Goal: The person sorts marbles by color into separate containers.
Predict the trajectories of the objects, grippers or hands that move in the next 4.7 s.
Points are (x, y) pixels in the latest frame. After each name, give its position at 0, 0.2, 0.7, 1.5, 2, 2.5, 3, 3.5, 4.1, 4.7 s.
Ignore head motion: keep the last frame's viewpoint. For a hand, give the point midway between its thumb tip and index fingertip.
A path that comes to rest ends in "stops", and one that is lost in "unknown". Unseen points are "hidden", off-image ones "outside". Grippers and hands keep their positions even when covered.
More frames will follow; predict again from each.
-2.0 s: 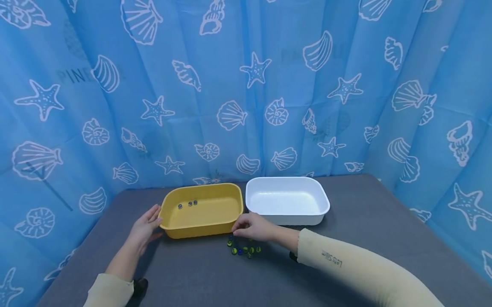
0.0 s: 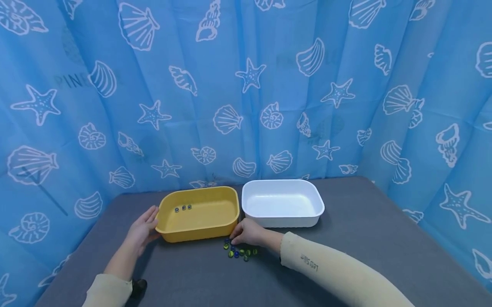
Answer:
blue glass marble: (231, 240) (231, 240) (230, 238) (230, 220) (224, 210) (213, 204) (201, 207) (204, 210) (197, 208) (184, 204)
right hand: (236, 243) (236, 243) (235, 241) (235, 222) (229, 212) (219, 206) (208, 210) (211, 213) (212, 212) (212, 203)

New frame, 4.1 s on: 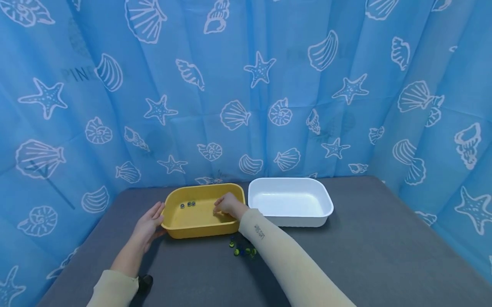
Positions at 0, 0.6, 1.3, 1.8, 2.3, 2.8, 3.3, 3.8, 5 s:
blue glass marble: (205, 211) (194, 211) stops
blue glass marble: (238, 245) (238, 245) (238, 245) (238, 245) (238, 246) (238, 246) (238, 247) (240, 243) (224, 209)
right hand: (218, 210) (218, 201) (234, 232) (242, 243) (242, 245) (242, 246) (242, 247) (244, 241) (227, 206)

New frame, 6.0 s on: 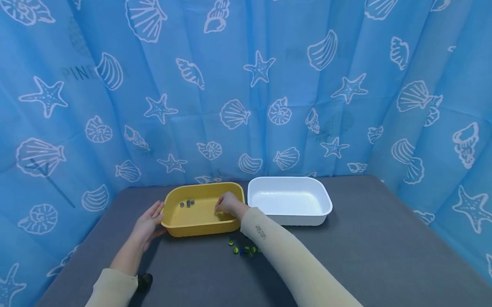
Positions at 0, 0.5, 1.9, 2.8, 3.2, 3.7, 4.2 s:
blue glass marble: (216, 210) (191, 204) stops
dark blue glass marble: (242, 252) (242, 252) (242, 252) (242, 253) (241, 252) (240, 250) (238, 240)
right hand: (220, 211) (221, 202) (245, 251) (246, 254) (245, 254) (245, 251) (243, 239)

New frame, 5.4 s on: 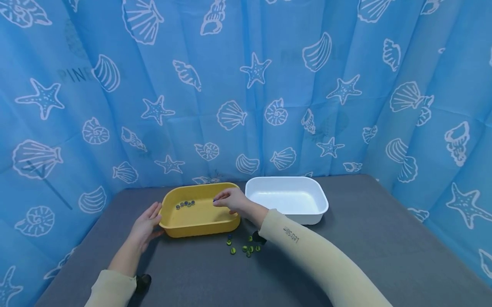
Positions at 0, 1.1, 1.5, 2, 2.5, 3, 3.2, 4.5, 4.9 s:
right hand: (218, 203) (217, 204) (219, 199) (235, 220) (239, 234) (234, 239) (235, 239) (239, 241) (240, 240)

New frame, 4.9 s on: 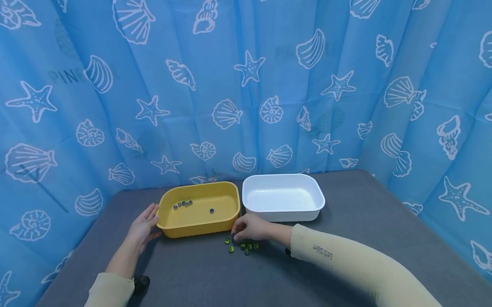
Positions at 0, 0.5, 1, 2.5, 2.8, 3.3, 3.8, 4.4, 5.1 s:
blue glass marble: (232, 236) (232, 228) (227, 210) (208, 210) stops
right hand: (237, 238) (236, 230) (230, 213) (212, 211) (211, 211) (216, 192) (259, 191) (314, 177) (327, 189)

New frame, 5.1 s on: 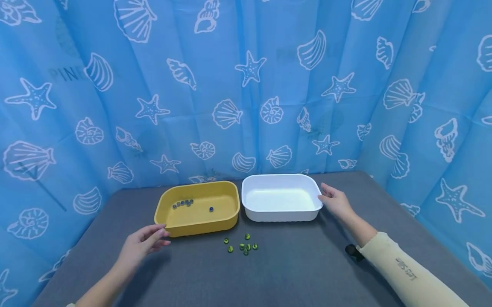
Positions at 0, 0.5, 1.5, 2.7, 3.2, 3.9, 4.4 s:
green glass marble: (226, 240) (226, 240) (226, 240) (227, 240) (229, 238) (248, 215) (266, 193)
left hand: (170, 227) (199, 238) (224, 241) (235, 242) (236, 240) (256, 217) (273, 193)

